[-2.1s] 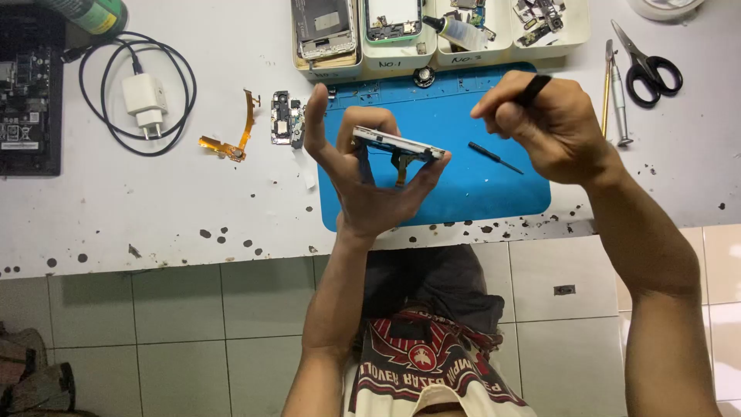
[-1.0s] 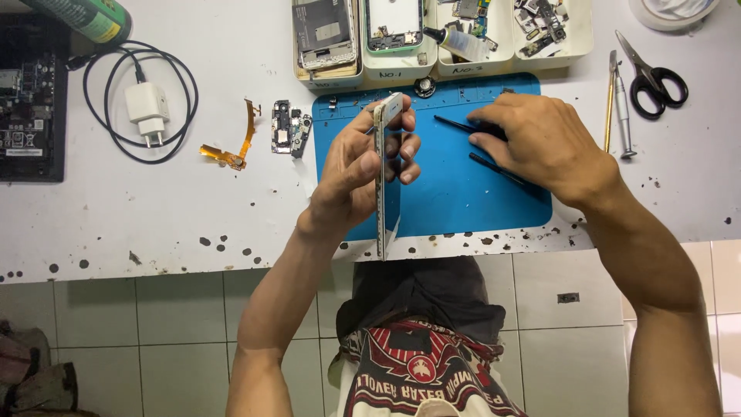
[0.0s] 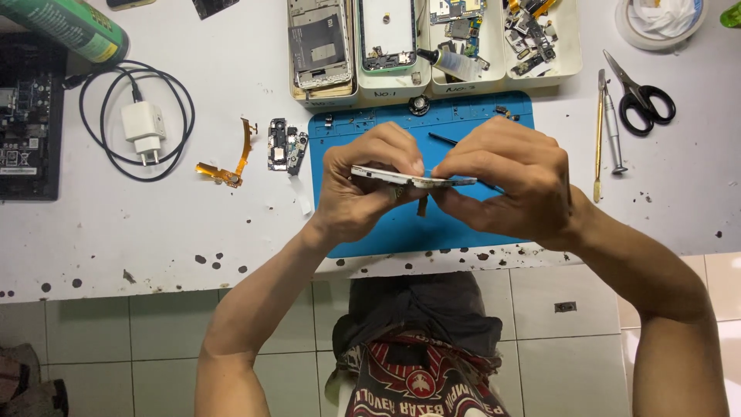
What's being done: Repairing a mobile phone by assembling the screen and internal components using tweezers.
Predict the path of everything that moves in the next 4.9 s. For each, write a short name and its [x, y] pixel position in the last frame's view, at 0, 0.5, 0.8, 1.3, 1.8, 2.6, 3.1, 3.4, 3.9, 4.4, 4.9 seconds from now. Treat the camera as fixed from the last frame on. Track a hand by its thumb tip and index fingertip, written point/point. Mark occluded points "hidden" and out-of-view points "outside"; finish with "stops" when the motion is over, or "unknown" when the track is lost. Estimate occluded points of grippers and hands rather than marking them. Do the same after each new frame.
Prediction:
white phone with cracked screen: [413, 180] [431, 167] [430, 163] [428, 153] [425, 154] [424, 162] stops
left hand: [424, 189]/[415, 180] [387, 182]/[388, 185] [380, 195]/[381, 196] [392, 177]/[387, 182] [393, 175]/[391, 169] [383, 162]/[389, 136] [404, 170]/[403, 164] [398, 167]/[399, 167] [403, 171]/[401, 170] [406, 171]/[402, 171] [405, 174]/[409, 165]
right hand: [434, 182]/[439, 174] [447, 182]/[447, 179] [439, 185]/[435, 187] [425, 193]/[430, 186] [451, 179]/[458, 168] [447, 161]/[450, 155] [434, 174]/[436, 166] [429, 189]/[437, 166] [432, 180]/[436, 165] [432, 176]/[433, 163] [429, 185]/[432, 154]

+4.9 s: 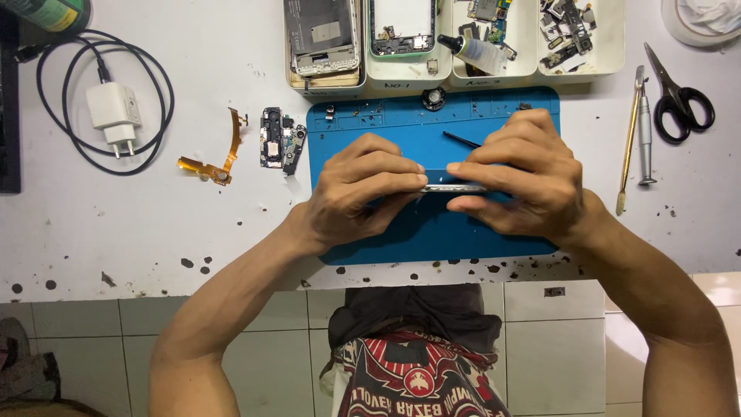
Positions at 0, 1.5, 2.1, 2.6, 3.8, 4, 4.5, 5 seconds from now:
white phone with cracked screen: [440, 182] [437, 160] [446, 160] [442, 157] [444, 184] [439, 180] [438, 190] [433, 183]
left hand: [419, 190]/[425, 182] [402, 167]/[400, 164] [402, 168]/[402, 164] [399, 162]/[396, 156] [423, 181]/[425, 181] [414, 179]/[417, 176] [430, 195]/[427, 185] [417, 187]/[422, 183]
right hand: [446, 204]/[452, 169] [483, 164]/[491, 146] [487, 156]/[485, 143] [493, 156]/[496, 148] [464, 178]/[468, 182] [457, 190]/[460, 168] [457, 198]/[459, 180] [453, 192]/[452, 176]

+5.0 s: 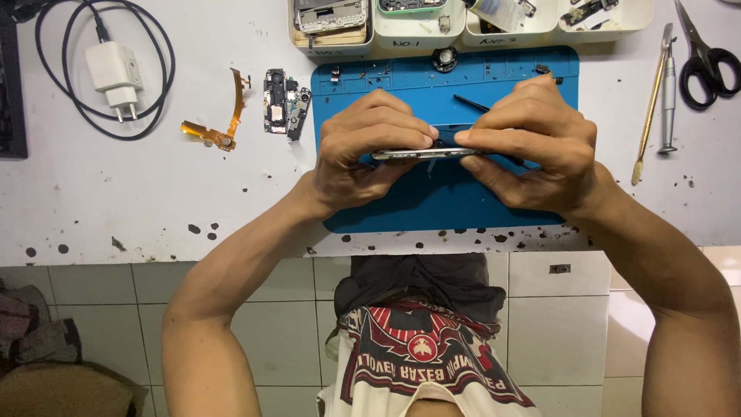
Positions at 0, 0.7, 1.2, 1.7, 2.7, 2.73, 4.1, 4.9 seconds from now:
white phone with cracked screen: [442, 146] [447, 141] [453, 181] [462, 128] [443, 149] [444, 149] [438, 179] [429, 154]
left hand: [425, 150]/[430, 146] [422, 147]/[422, 144] [429, 183]/[427, 176] [417, 124]/[417, 64] [412, 119]/[416, 131] [413, 120]/[418, 132] [415, 108]/[416, 142] [391, 80]/[397, 119]
right hand: [462, 156]/[462, 139] [464, 152]/[468, 136] [469, 168]/[430, 138] [469, 158]/[448, 108] [464, 129]/[445, 120] [468, 126]/[450, 114] [466, 114]/[457, 138] [465, 129]/[465, 160]

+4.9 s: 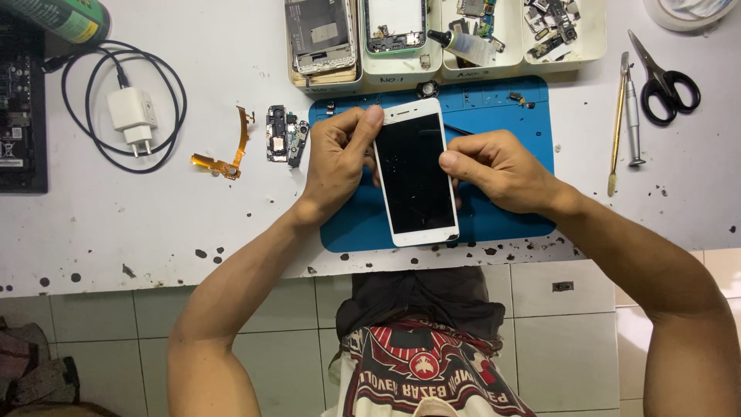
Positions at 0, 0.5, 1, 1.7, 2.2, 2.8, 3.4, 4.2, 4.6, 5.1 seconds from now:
white phone with cracked screen: [416, 174] [429, 140] [436, 134] [419, 157] [428, 154] [421, 164] [411, 164] [420, 161] [416, 164] [415, 174]
left hand: [378, 111]/[384, 144] [384, 142]/[403, 143] [401, 146]/[420, 146] [422, 172]/[416, 170] [400, 153]/[404, 151] [426, 187]/[396, 84] [419, 185]/[400, 91] [388, 137]/[400, 100] [387, 132]/[391, 126] [384, 131]/[386, 145]
right hand: [448, 150]/[450, 178] [473, 126]/[461, 149] [472, 123]/[455, 141] [433, 178]/[422, 104] [436, 199]/[427, 102] [427, 212]/[420, 107] [426, 204]/[424, 99] [430, 181]/[430, 135] [434, 172]/[427, 144] [431, 179]/[421, 146]

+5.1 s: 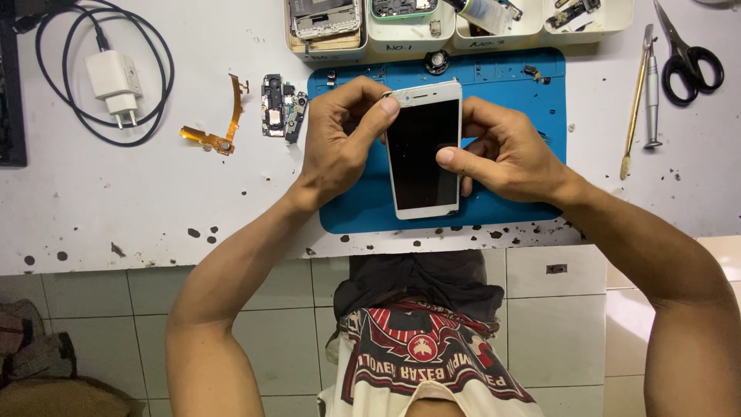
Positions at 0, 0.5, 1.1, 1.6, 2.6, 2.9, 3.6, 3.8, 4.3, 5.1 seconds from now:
white phone with cracked screen: [424, 152] [422, 161] [430, 147] [437, 138] [442, 135] [440, 136] [429, 145] [427, 150] [432, 176] [431, 182]
left hand: [394, 103]/[395, 119] [397, 100]/[400, 122] [389, 94]/[391, 116] [396, 102]/[408, 102] [407, 120]/[415, 98] [400, 106]/[411, 100] [388, 95]/[393, 123] [386, 90]/[395, 131] [403, 110]/[401, 151] [421, 122]/[418, 149]
right hand: [440, 158]/[431, 122] [437, 162]/[426, 139] [446, 147]/[440, 116] [454, 137]/[444, 105] [460, 132]/[440, 98] [456, 134]/[444, 104] [446, 145]/[437, 114] [445, 147]/[436, 129] [458, 123]/[450, 144] [454, 140]/[453, 147]

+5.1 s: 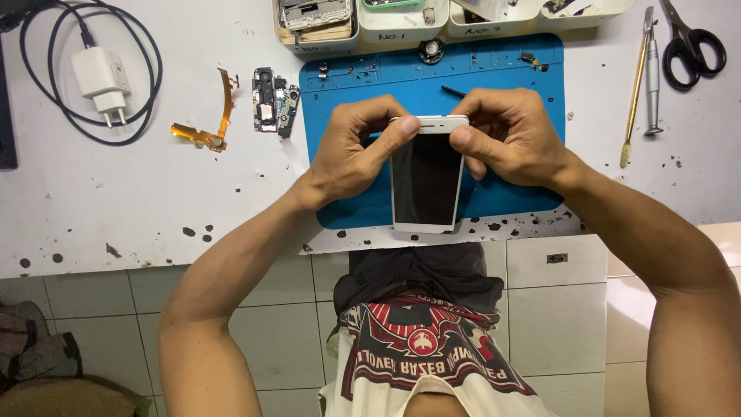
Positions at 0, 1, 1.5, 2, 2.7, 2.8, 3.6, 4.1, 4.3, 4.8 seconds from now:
white phone with cracked screen: [427, 175] [425, 184] [430, 185] [412, 152] [435, 123] [442, 115] [437, 116] [442, 103] [442, 95] [442, 92]
left hand: [415, 114]/[412, 141] [420, 124]/[418, 152] [422, 120]/[419, 146] [381, 83]/[385, 111] [390, 95]/[406, 104] [405, 112]/[415, 124] [394, 116]/[407, 129] [406, 131]/[413, 122] [411, 140]/[413, 114] [409, 122]/[409, 115]
right hand: [450, 132]/[449, 139] [445, 130]/[448, 155] [451, 120]/[451, 153] [449, 128]/[437, 159] [466, 98]/[476, 142] [475, 86]/[483, 134] [471, 96]/[472, 138] [477, 86]/[474, 125] [477, 81]/[471, 119] [471, 88]/[471, 124]

